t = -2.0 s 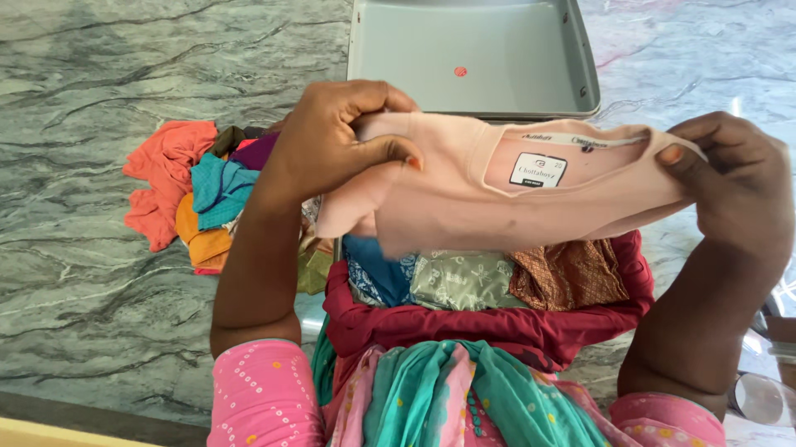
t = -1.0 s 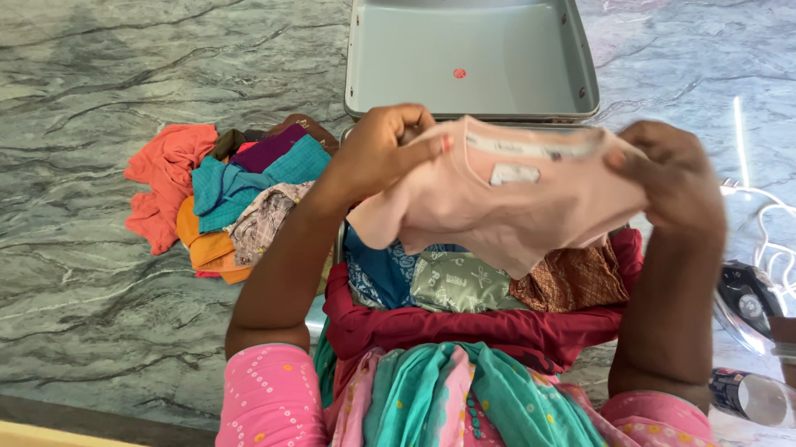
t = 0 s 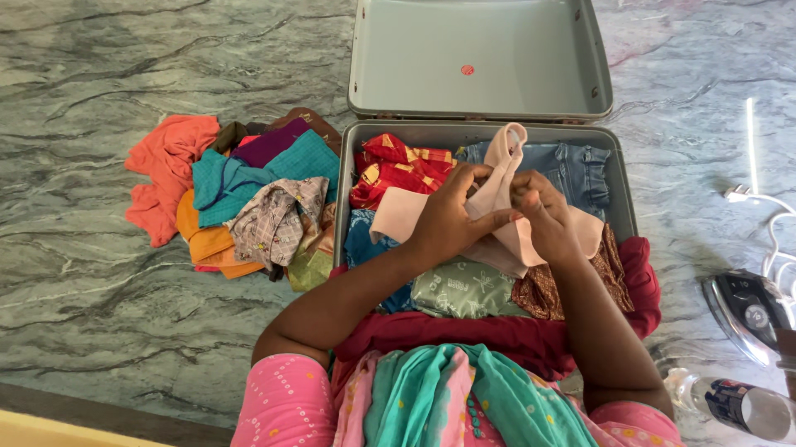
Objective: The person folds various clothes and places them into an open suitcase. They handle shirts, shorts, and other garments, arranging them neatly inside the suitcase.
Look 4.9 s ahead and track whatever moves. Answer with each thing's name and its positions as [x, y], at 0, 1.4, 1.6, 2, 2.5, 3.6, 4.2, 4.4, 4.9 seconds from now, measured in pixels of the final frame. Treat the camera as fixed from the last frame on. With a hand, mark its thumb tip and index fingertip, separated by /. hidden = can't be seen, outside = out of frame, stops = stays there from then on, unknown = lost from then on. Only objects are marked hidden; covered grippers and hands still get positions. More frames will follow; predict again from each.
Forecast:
peach T-shirt: [498, 201] [568, 177] [561, 177] [604, 169] [600, 137] [498, 222] [501, 198] [498, 230] [509, 203]
left hand: [508, 212]/[492, 176] [499, 227]/[498, 182] [503, 230]/[500, 194] [451, 204]/[454, 200] [380, 136]/[389, 108] [478, 141]/[472, 136] [481, 275]/[502, 225] [464, 279]/[501, 267] [470, 216]/[467, 172]
right hand: [527, 194]/[508, 194] [606, 128]/[643, 129] [605, 132]/[641, 132] [722, 120]/[750, 125] [744, 83]/[789, 75] [556, 312]/[522, 292] [544, 302]/[530, 279] [542, 334]/[533, 322] [547, 195]/[559, 165]

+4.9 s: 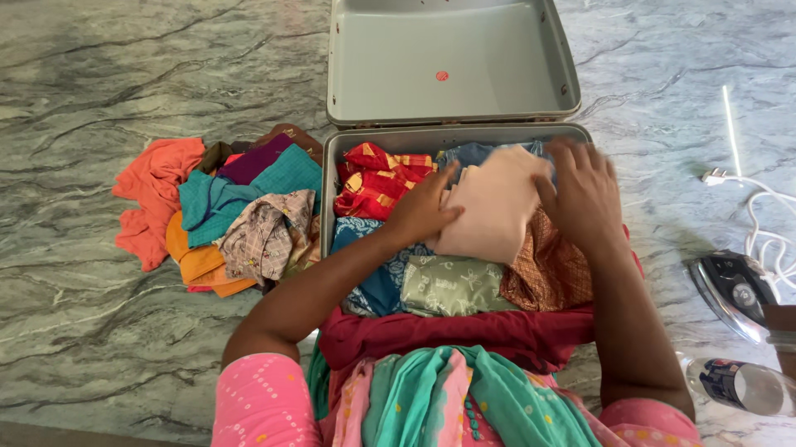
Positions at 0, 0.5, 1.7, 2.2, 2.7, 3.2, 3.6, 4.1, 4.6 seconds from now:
peach T-shirt: [493, 205] [480, 190] [569, 250] [571, 257] [563, 255] [569, 255] [574, 257] [562, 261] [562, 261]
left hand: [456, 219]/[450, 176] [447, 204]/[442, 172] [459, 222]/[457, 204] [458, 236]/[457, 213] [456, 241]/[456, 216] [455, 243]/[454, 218] [456, 247]/[455, 219] [455, 250]/[455, 219] [327, 185]/[333, 163]
right hand: [529, 196]/[539, 165] [463, 250]/[468, 206] [570, 314]/[566, 280] [545, 305]/[549, 225] [544, 303]/[540, 227] [518, 304]/[504, 253] [538, 297]/[516, 249] [488, 283]/[473, 240] [410, 250]/[403, 197]

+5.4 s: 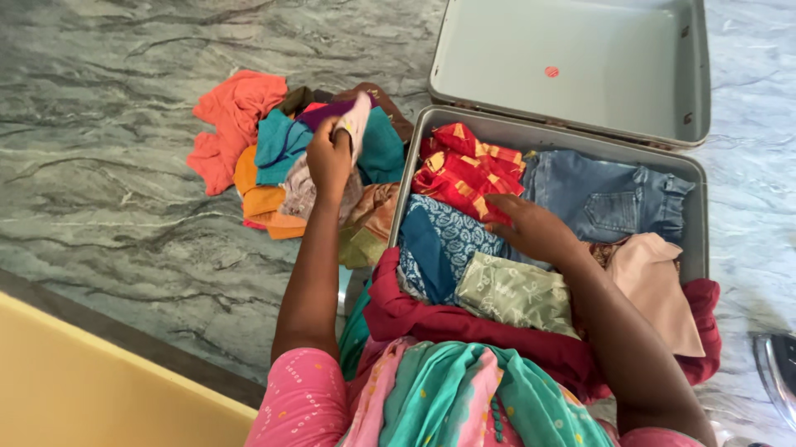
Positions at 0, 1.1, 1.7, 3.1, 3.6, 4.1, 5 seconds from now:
pink printed child's pants: [330, 168] [554, 138] [471, 251] [565, 210] [574, 209] [565, 217] [664, 138]
left hand: [345, 129]/[345, 121] [442, 101]/[449, 82] [516, 208]/[526, 205] [519, 172]/[542, 116] [538, 138]/[528, 108] [573, 218]/[575, 158] [571, 198]/[561, 182]
right hand: [488, 228]/[488, 196] [733, 160]/[768, 152] [545, 213]/[552, 202] [680, 202]/[704, 191] [673, 168]/[692, 154] [581, 245]/[593, 203] [776, 136]/outside

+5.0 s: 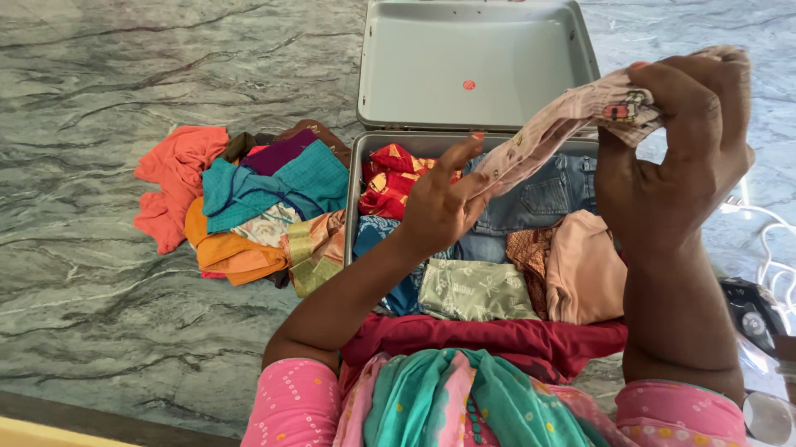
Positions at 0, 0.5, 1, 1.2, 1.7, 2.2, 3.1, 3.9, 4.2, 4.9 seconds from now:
pink printed child's pants: [560, 124] [572, 143] [508, 198] [504, 204] [462, 213] [463, 206] [504, 259] [487, 270] [488, 269] [483, 264]
left hand: [494, 190]/[478, 177] [470, 207]/[466, 196] [402, 179]/[393, 152] [409, 180]/[401, 153] [428, 205]/[410, 169] [420, 192]/[401, 148] [492, 303]/[497, 261] [456, 328]/[459, 321] [462, 328]/[488, 249] [458, 323]/[481, 248]
right hand: [625, 111]/[639, 90] [704, 73]/[726, 42] [622, 148]/[645, 152] [589, 164]/[612, 154] [500, 180]/[506, 167] [485, 190]/[485, 189] [518, 305]/[517, 277] [504, 325]/[502, 301] [510, 326]/[492, 257] [503, 320]/[490, 243]

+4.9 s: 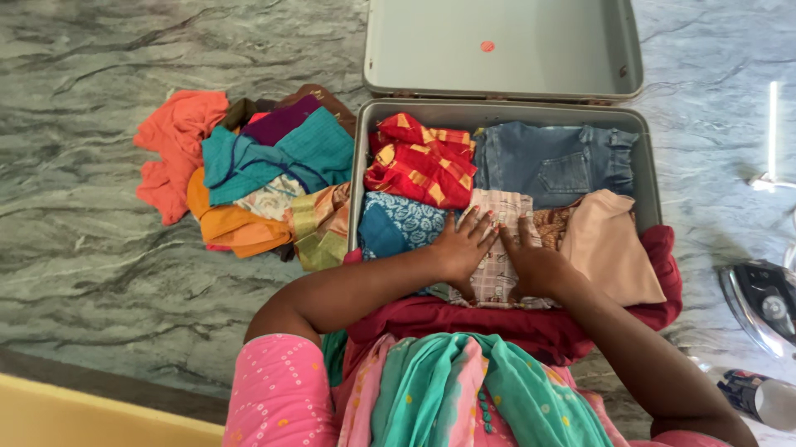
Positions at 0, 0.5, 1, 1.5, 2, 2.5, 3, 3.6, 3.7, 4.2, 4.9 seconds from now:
teal blouse with tie strings: [276, 158] [276, 158] [274, 152] [296, 132] [405, 111] [481, 158] [541, 133] [577, 155] [582, 137] [587, 158] [552, 273]
left hand: [469, 305]/[495, 228] [421, 187]/[418, 179] [320, 145]/[305, 110] [293, 93]/[280, 82] [505, 159]/[524, 125] [411, 98]/[403, 91] [440, 91]/[425, 84] [431, 138]/[441, 132] [411, 95]/[420, 90] [436, 95]/[437, 77] [440, 204]/[466, 209]
right hand: [516, 303]/[505, 223] [458, 244]/[454, 206] [427, 200]/[429, 176] [437, 190]/[439, 176] [496, 171]/[542, 129] [560, 139]/[558, 134] [677, 108]/[669, 115] [711, 120]/[717, 116] [728, 116]/[746, 104] outside [734, 234]/[712, 225]

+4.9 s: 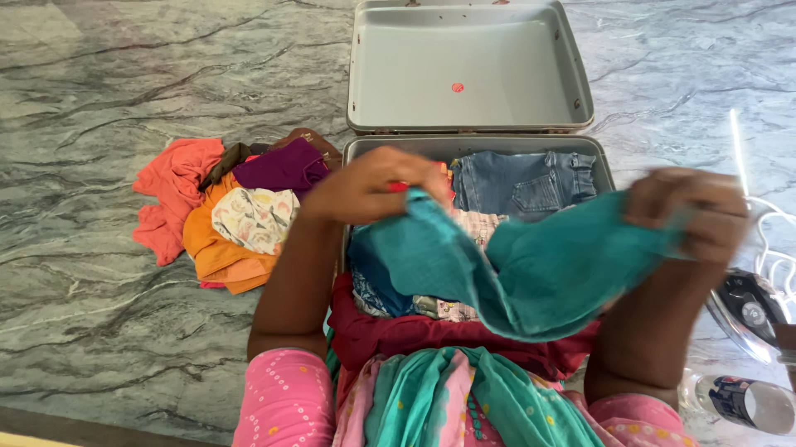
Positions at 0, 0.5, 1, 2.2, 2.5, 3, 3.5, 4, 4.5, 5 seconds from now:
teal blouse with tie strings: [522, 267] [512, 241] [541, 217] [551, 178] [530, 131] [469, 233] [476, 232] stops
left hand: [425, 212]/[447, 217] [516, 208]/[522, 174] [514, 239]/[518, 177] [438, 136]/[434, 112] [434, 126]/[433, 110] [441, 301]/[443, 294] [421, 252]/[433, 220] [331, 161]/[341, 155] [216, 80]/[266, 82] [364, 200]/[353, 184]
right hand: [680, 235]/[662, 228] [538, 197]/[545, 163] [615, 189]/[579, 163] [709, 141]/[720, 134] [626, 140]/[635, 130] [526, 266]/[522, 237] [463, 290]/[442, 270] [466, 288]/[445, 270] stops

